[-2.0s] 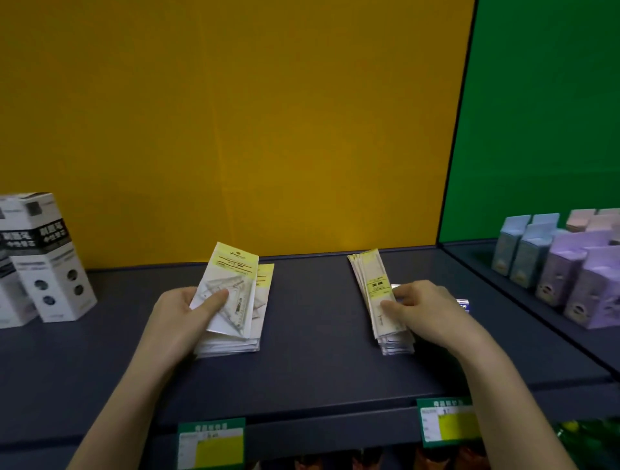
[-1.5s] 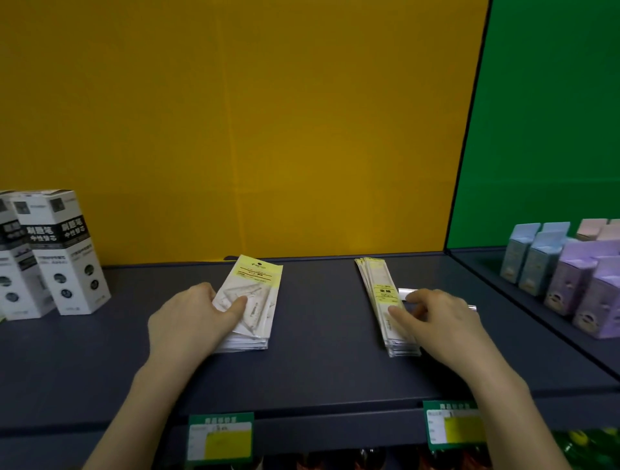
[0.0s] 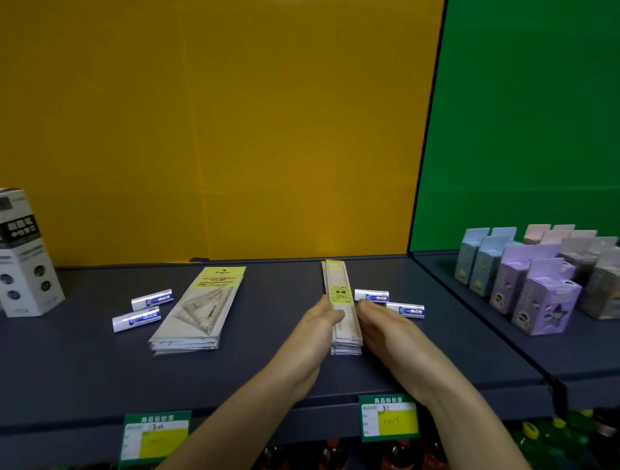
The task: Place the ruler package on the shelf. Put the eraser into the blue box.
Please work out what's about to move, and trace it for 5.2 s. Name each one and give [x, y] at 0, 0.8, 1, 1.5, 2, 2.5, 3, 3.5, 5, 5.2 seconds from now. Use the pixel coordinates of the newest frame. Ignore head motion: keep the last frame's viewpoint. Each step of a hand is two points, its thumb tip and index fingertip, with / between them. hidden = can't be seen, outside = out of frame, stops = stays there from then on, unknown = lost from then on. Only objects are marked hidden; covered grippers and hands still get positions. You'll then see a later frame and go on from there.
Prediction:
white and blue eraser: [152, 299] [152, 299] [152, 299] [152, 299] [152, 299] [136, 300] [145, 267] [423, 319] outside outside
white and blue eraser: [137, 319] [137, 319] [137, 319] [137, 319] [137, 319] [134, 321] [211, 277] [546, 346] outside outside
left hand: [344, 313]/[352, 288] [178, 309]/[192, 281] [173, 316]/[188, 290] [176, 320]/[190, 286] [128, 297]/[137, 284] [148, 303]/[150, 299] [153, 271]/[161, 260] [434, 326]/[433, 314] outside outside
right hand: [352, 302]/[337, 300] [220, 305]/[225, 288] [211, 312]/[200, 302] [196, 314]/[226, 292] [157, 291]/[151, 289] [140, 312]/[143, 302] [211, 280]/[214, 272] [550, 356]/[556, 360] outside outside

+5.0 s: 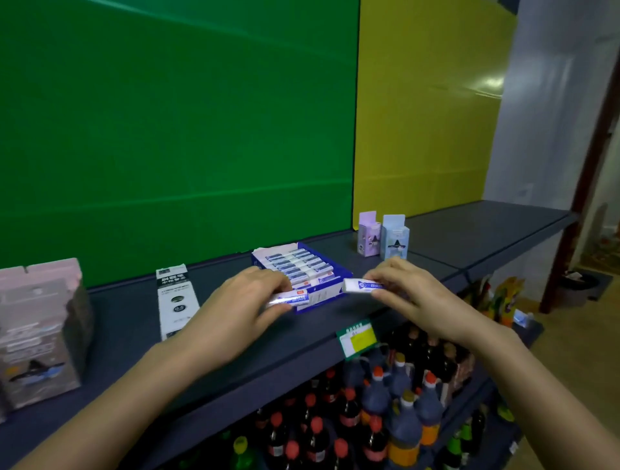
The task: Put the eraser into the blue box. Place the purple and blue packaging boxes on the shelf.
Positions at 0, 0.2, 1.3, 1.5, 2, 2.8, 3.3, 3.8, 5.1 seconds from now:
white and blue eraser: [287, 298] [302, 273] [304, 280] [305, 279] [305, 280] [308, 279] stops
white and blue eraser: [364, 286] [354, 258] [329, 269] [328, 270] [327, 273] [330, 272] stops
purple star-window box: [368, 235] [368, 235] [368, 235] [368, 235] [368, 235] [368, 235] [368, 235] [369, 234] outside
blue star-window box: [394, 238] [394, 238] [394, 238] [394, 238] [394, 238] [394, 238] [395, 237] [421, 220] [217, 324]
left hand: [297, 298]/[293, 289] [307, 272]/[302, 263] [308, 280]/[300, 274] [308, 280]/[300, 274] [308, 280]/[301, 276] [360, 226]/[352, 225] [381, 227]/[359, 212] [382, 242]/[368, 230] outside/[11, 451]
right hand: [370, 287]/[359, 280] [357, 260]/[344, 253] [330, 269]/[321, 264] [328, 271]/[321, 266] [329, 273]/[322, 270] [388, 223]/[381, 217] [395, 248]/[391, 227] [420, 230]/[419, 214] [220, 340]/[201, 297]

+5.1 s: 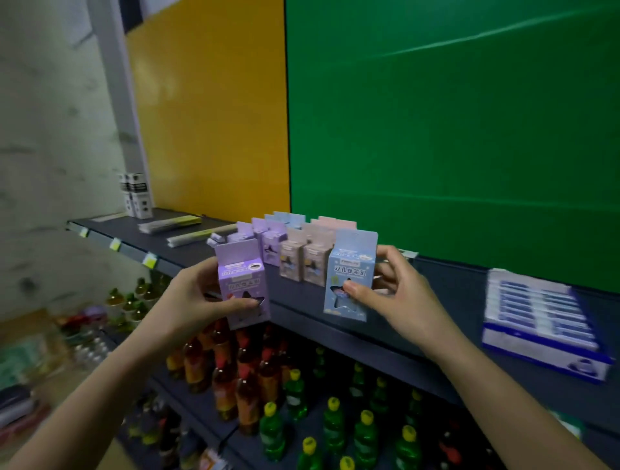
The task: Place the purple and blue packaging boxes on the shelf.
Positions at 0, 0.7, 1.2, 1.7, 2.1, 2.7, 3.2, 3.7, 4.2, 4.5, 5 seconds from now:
purple star-window box: [243, 285] [197, 244] [237, 224] [257, 228] [265, 248] stops
blue star-window box: [350, 275] [259, 239] [268, 207] [273, 198] [280, 204] [275, 199] [278, 198] [281, 214] [285, 220] stops
left hand: [262, 308]/[260, 262] [202, 256]/[203, 234] [233, 226]/[236, 207] [249, 227]/[255, 212] [256, 243]/[259, 229] [253, 230]/[263, 221] [258, 213]/[263, 216] [251, 210]/[261, 215] [255, 212]/[260, 215] [263, 216]/[266, 211] [264, 218]/[265, 219]
right hand: [344, 283]/[354, 257] [252, 238]/[262, 227] [263, 211]/[275, 200] [268, 199]/[283, 189] [277, 200]/[289, 190] [272, 192]/[283, 183] [278, 197]/[286, 186] [278, 218]/[288, 207] [287, 226]/[288, 219] stops

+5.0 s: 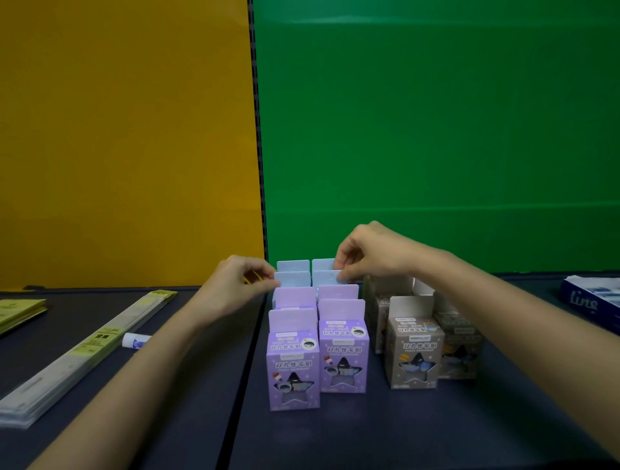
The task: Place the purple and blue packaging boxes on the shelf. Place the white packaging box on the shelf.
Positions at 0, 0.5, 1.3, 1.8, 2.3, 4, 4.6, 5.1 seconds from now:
white and blue eraser: [155, 378] [155, 378] [155, 378] hidden hidden hidden hidden outside
purple star-window box: [294, 360] [294, 360] [294, 360] [296, 351] [297, 347] [329, 336] hidden hidden
tall white pen refill box: [530, 333] [530, 333] [530, 333] [530, 333] [530, 333] hidden hidden outside
left hand: [281, 281]/[279, 281] [291, 297]/[292, 289] [285, 327]/[289, 313] [290, 320]/[291, 310] [292, 316]/[291, 304] unknown
right hand: [339, 278]/[336, 271] [340, 292]/[337, 286] [348, 309]/[346, 304] [345, 303]/[345, 298] [346, 303]/[344, 296] unknown

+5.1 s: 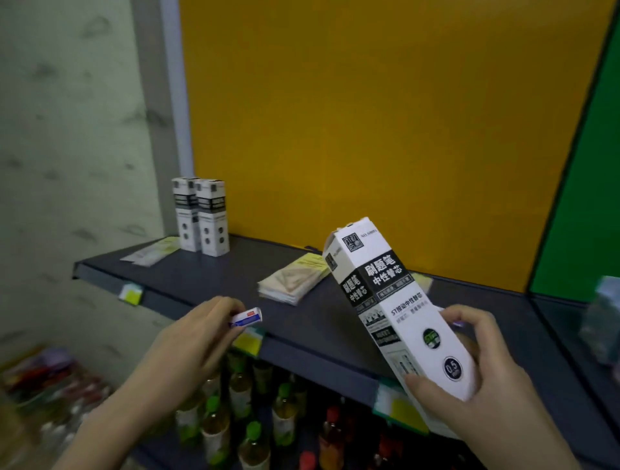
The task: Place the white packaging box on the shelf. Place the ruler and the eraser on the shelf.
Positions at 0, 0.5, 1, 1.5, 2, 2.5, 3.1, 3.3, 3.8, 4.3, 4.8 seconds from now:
white and blue eraser: [245, 318] [112, 294] [148, 254] [167, 244] [156, 240] [155, 243] [139, 238] [133, 236] [113, 238] [101, 242] [102, 238]
tall white pen refill box: [402, 320] [192, 235] [220, 213] [230, 220] [228, 219] [223, 218] stops
straight ruler package: [160, 252] [160, 252] [160, 252] [160, 252] [160, 252] [160, 252] [160, 252] [160, 252] [160, 252] [159, 248] [130, 233]
left hand: [249, 331]/[251, 320] [89, 298]/[105, 294] [130, 251]/[146, 251] [153, 241]/[169, 242] [138, 237]/[167, 235] [149, 239]/[162, 230] [126, 235]/[145, 232] [115, 233]/[139, 233] [94, 233]/[113, 236] [81, 236]/[102, 241] [82, 233]/[101, 237]
right hand: [401, 388]/[429, 333] [172, 260]/[207, 238] [211, 223]/[233, 213] [224, 229]/[240, 218] [222, 230]/[237, 219] [216, 229]/[232, 218] [212, 229]/[232, 218] [216, 231]/[245, 215] [157, 234]/[169, 235] [145, 247]/[175, 250] [129, 235]/[139, 243]

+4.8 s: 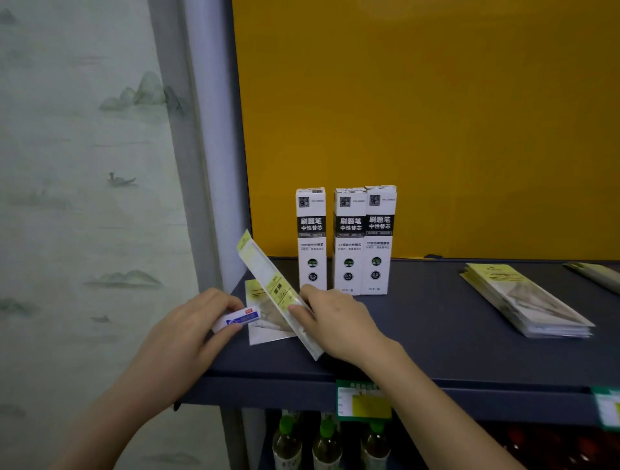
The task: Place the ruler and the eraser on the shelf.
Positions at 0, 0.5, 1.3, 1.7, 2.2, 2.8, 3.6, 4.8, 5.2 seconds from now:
white and blue eraser: [239, 317] [383, 306] outside outside outside outside outside outside outside
straight ruler package: [282, 295] [495, 314] outside outside outside outside hidden hidden hidden
left hand: [243, 322]/[248, 317] [390, 314]/[387, 305] outside outside outside outside outside outside outside
right hand: [288, 300]/[305, 308] [510, 338]/[544, 363] outside outside outside outside outside outside outside

